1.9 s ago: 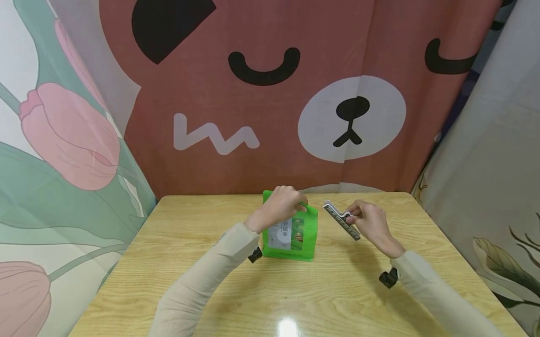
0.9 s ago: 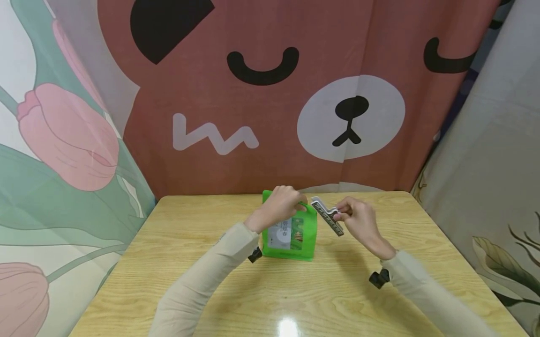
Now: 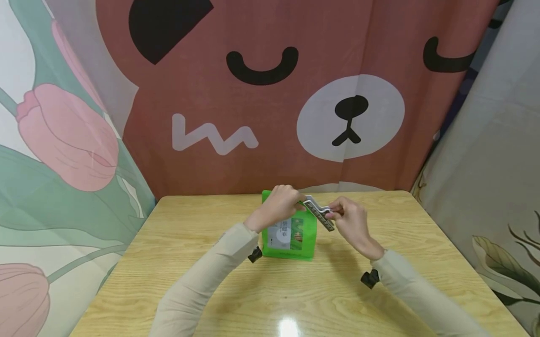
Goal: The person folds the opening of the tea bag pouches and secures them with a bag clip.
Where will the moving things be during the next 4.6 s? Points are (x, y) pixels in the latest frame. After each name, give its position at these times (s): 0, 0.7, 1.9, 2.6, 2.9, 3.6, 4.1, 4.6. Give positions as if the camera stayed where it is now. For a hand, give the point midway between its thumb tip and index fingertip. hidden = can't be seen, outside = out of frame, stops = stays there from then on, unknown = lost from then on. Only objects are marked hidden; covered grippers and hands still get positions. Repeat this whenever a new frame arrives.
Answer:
silver metal bag clip: (319, 213) (318, 212) (318, 211) (316, 209) stops
left hand: (309, 208) (307, 206) (305, 205) (301, 204) (294, 201) (295, 201) (295, 201) (289, 201)
right hand: (330, 211) (327, 210) (328, 207) (325, 204) (325, 203) (325, 204) (322, 202) (321, 201)

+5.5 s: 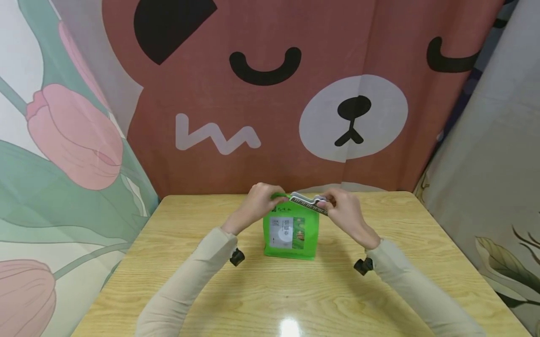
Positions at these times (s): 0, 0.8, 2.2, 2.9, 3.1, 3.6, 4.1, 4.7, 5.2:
silver metal bag clip: (310, 204) (310, 204) (301, 201) stops
left hand: (292, 200) (289, 199) (283, 197) stops
right hand: (320, 201) (319, 201) (313, 196) stops

